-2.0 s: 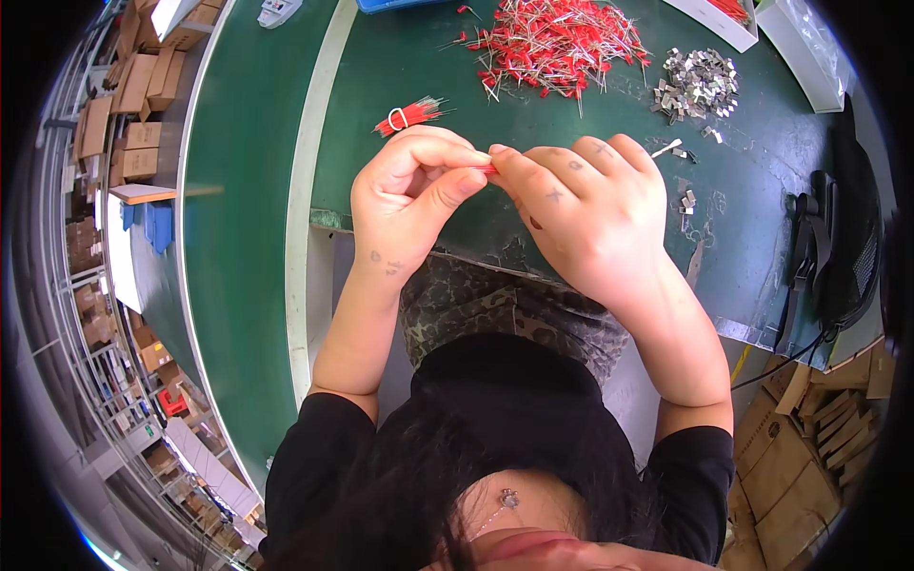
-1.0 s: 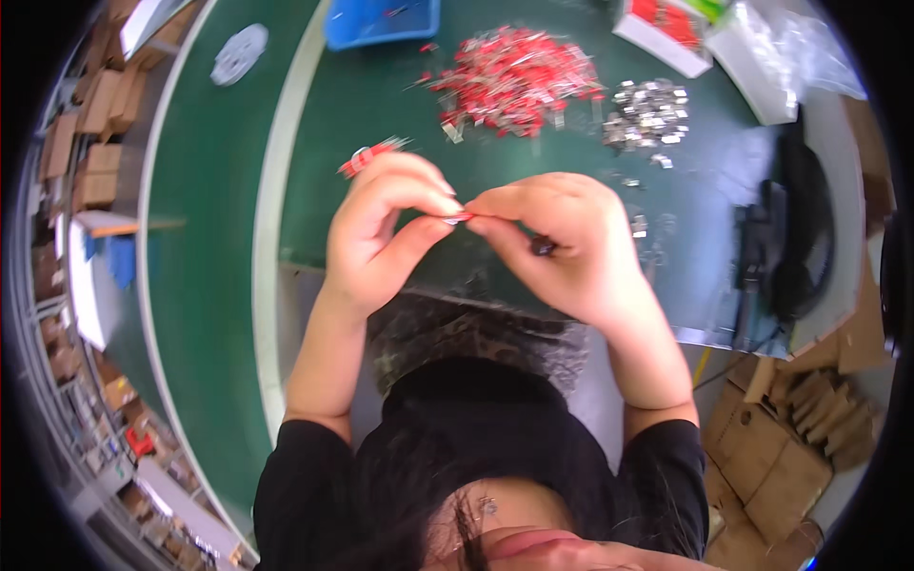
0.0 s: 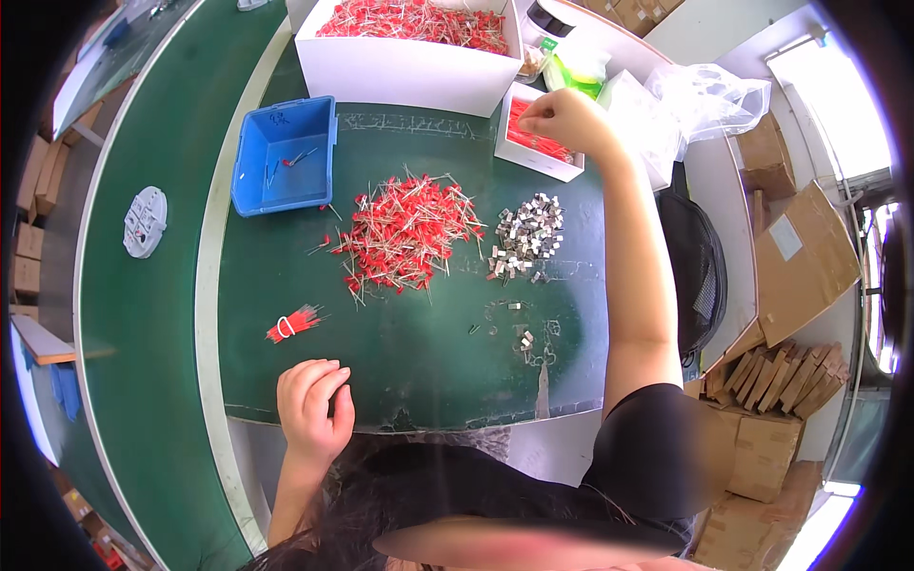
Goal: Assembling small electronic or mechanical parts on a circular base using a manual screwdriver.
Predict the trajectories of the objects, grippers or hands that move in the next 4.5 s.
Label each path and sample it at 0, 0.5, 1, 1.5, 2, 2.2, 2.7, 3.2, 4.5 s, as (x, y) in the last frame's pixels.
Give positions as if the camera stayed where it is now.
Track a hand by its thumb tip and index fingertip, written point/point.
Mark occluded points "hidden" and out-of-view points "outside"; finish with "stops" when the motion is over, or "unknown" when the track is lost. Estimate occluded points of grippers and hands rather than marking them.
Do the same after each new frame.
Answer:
small screwdriver: (556, 184) (586, 116) (608, 184) (626, 278) (633, 385) (552, 361) (534, 336) (539, 362) (520, 374)
short red wire: (523, 123) (546, 116) hidden hidden hidden hidden hidden hidden hidden
round gray plastic base: (144, 221) (144, 221) (144, 221) (144, 221) (225, 286) (404, 391) stops
red LED with bent leads: hidden hidden hidden hidden hidden hidden hidden (405, 305) (412, 372)
left hand: (342, 388)/(343, 374) (330, 399)/(334, 383) (326, 407)/(334, 393) (286, 343)/(262, 313) (250, 323)/(213, 240) (377, 413)/(426, 369) (411, 299)/(426, 280) (406, 294)/(411, 279) (399, 378)/(395, 372)
right hand: (527, 130)/(531, 132) (557, 115)/(556, 113) (528, 145)/(532, 142) (646, 182)/(637, 164) (589, 369)/(586, 353) (522, 350)/(517, 338) (510, 315)/(495, 307) (508, 328)/(502, 324) (488, 346)/(479, 341)

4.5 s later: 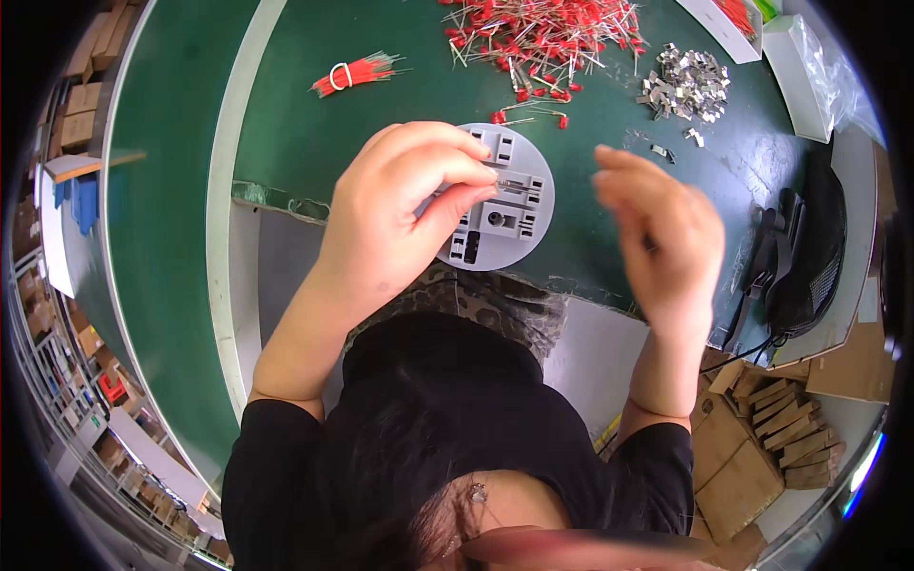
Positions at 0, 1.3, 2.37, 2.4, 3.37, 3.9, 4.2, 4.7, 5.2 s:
small screwdriver: (650, 243) (617, 256) (600, 260) (598, 258) (593, 245) (694, 200) (643, 262) (581, 278) (593, 266)
round gray plastic base: (483, 197) (497, 203) (501, 207) (502, 208) (502, 208) (488, 211) stops
red LED with bent leads: (503, 184) (525, 203) hidden hidden (528, 198) (514, 206) stops
small metal clip: hidden (565, 214) (560, 211) (559, 209) (539, 200) hidden hidden hidden hidden
small metal clip: (661, 151) (661, 151) (661, 151) (661, 151) (661, 151) (659, 147) (620, 166) (538, 207) (551, 223)
left hand: (481, 187)/(480, 172) (487, 206)/(499, 189) (489, 215)/(505, 191) (489, 214)/(505, 191) (494, 196)/(503, 189) (483, 207)/(491, 193) (478, 210)/(486, 201) (477, 206)/(477, 200) (477, 210)/(476, 203)
right hand: (617, 188)/(613, 171) (584, 220)/(577, 202) (593, 224)/(563, 197) (591, 225)/(559, 196) (562, 218)/(553, 189) (681, 167)/(677, 135) (607, 217)/(609, 184) (545, 234)/(543, 205) (550, 236)/(565, 230)

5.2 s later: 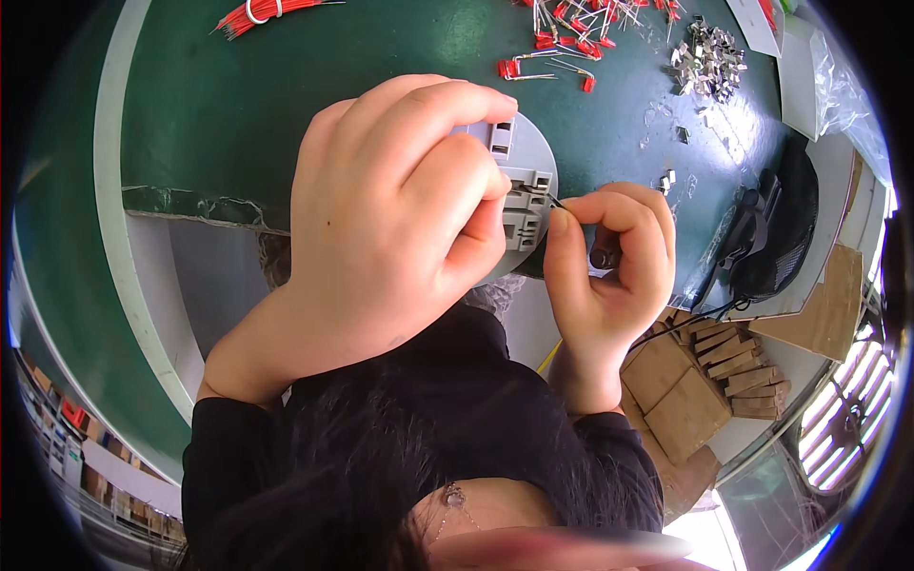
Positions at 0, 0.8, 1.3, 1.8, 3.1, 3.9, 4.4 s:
small screwdriver: (603, 257) (691, 226) (622, 256) (652, 279) (619, 205) (752, 197) (745, 182)
round gray plastic base: (480, 194) (492, 200) (498, 187) (485, 181) (486, 176) (68, 317) (120, 350)
small metal clip: (554, 201) (527, 193) (536, 183) hidden hidden hidden hidden
left hand: (458, 182)/(470, 183) (467, 192)/(472, 188) (468, 175)/(476, 173) (469, 172)/(480, 169) (456, 279)/(514, 185) (90, 297)/(45, 304) unknown
right hand: (547, 213)/(573, 212) (576, 235)/(556, 211) (569, 213)/(557, 180) (794, 458)/(718, 412) (829, 394)/(744, 289) (735, 148)/(734, 141) (733, 152)/(740, 132)

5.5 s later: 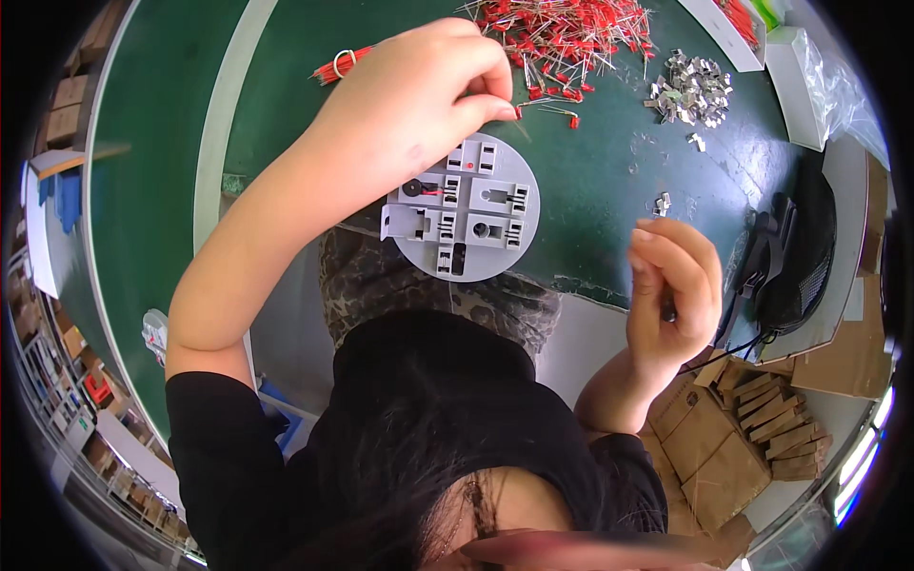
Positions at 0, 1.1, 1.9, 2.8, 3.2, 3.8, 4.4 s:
small screwdriver: (668, 307) (603, 285) (617, 264) (609, 267) (608, 264) (580, 250) (711, 245)
round gray plastic base: (463, 207) (478, 200) (495, 189) (496, 197) (497, 201) (497, 202) (467, 200)
red LED with bent leads: (516, 113) (502, 191) (518, 177) hidden hidden hidden (493, 186)
small metal clip: hidden (552, 220) (563, 210) (557, 211) (555, 210) (539, 198) hidden
left hand: (502, 121)/(483, 107) (474, 204)/(479, 182) (489, 185)/(488, 175) unknown
right hand: (625, 245)/(638, 231) (557, 229)/(561, 208) (563, 216)/(576, 203) (571, 218)/(571, 203) (579, 217)/(569, 201) (583, 223)/(551, 189) (686, 211)/(681, 184)

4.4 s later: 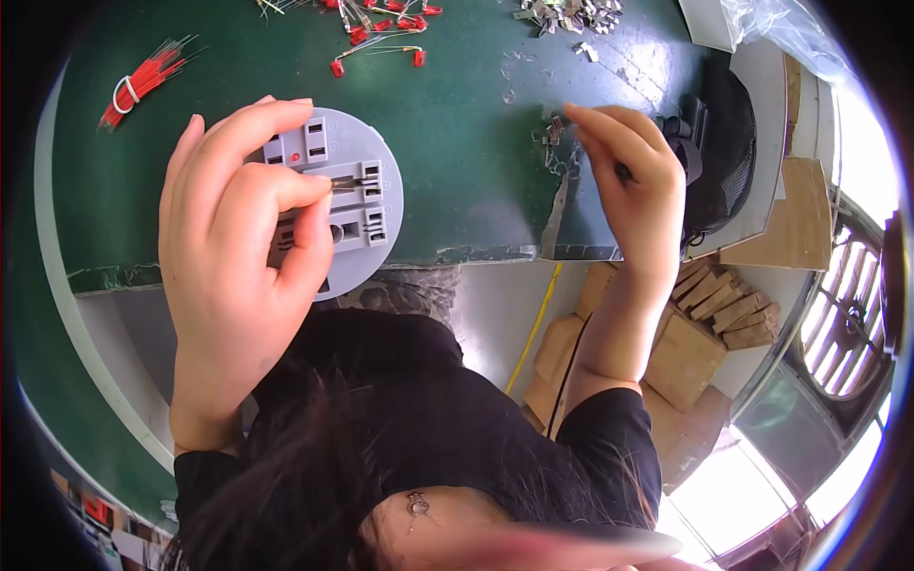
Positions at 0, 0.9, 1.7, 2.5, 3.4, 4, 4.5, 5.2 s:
small screwdriver: (624, 171) (563, 237) (482, 224) (467, 240) (473, 210) (607, 203) (434, 224) (425, 187)
round gray plastic base: (317, 203) (334, 200) (333, 197) (334, 200) (354, 200) (344, 196) (339, 203) (361, 188)
red LED with bent leads: (337, 184) (361, 183) (360, 179) hidden hidden hidden hidden hidden
small metal clip: (558, 121) hidden (417, 180) (406, 193) (405, 185) (408, 157) hidden hidden
left hand: (289, 194)/(296, 192) (322, 200)/(325, 189) (323, 187)/(317, 180) (320, 188)/(313, 183) (334, 185)/(332, 187) (336, 182)/(330, 181) (336, 189)/(329, 183) (363, 289)/(363, 182)
right hand: (587, 137)/(577, 109) (478, 180)/(474, 167) (417, 197)/(437, 188) (412, 202)/(426, 189) (443, 192)/(423, 172) (467, 226)/(437, 190) (736, 417)/(579, 339) (729, 432)/(567, 292)

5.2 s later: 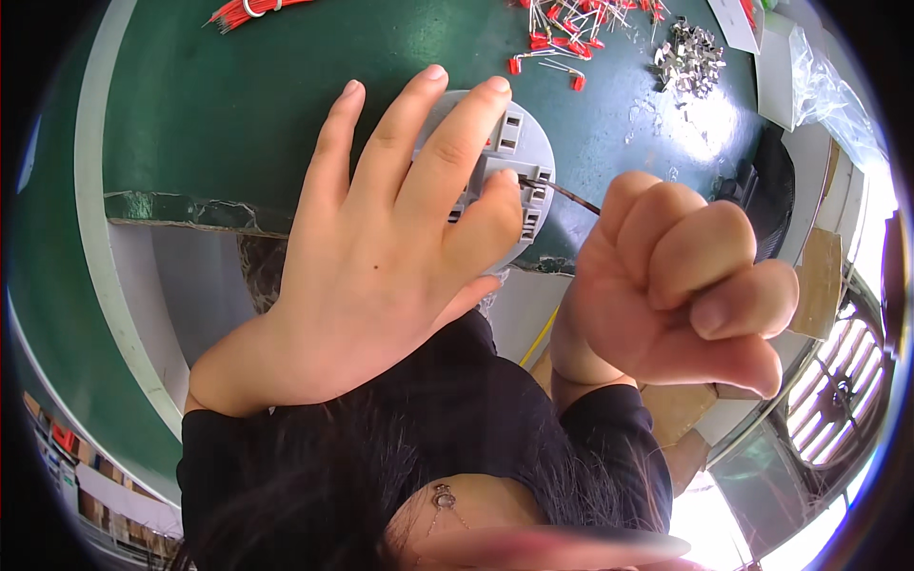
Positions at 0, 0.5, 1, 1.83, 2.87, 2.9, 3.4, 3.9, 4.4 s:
small screwdriver: (597, 211) (633, 238) (664, 274) (710, 258) (544, 279) (543, 285) (551, 304) (588, 295) (573, 259)
round gray plastic base: (477, 180) (428, 189) (117, 430) stops
round gray plastic base: hidden hidden hidden hidden (415, 158) (413, 160) (400, 188) (408, 180) (430, 173)
red LED with bent leads: (516, 66) (516, 66) (516, 66) (506, 56) (446, 176) (442, 177) (436, 183) (439, 183) (466, 180)
small metal clip: hidden hidden hidden hidden hidden hidden (489, 252) (527, 227) (517, 199)
left hand: (447, 278)/(511, 180) (411, 273)/(420, 141) unknown
right hand: (772, 432)/(704, 324) (800, 427)/(742, 360) (755, 386)/(715, 344) (689, 220)/(688, 223) (520, 213)/(534, 208) (514, 225)/(528, 219) (500, 257)/(513, 248) (521, 237)/(542, 226) (524, 204)/(534, 191)

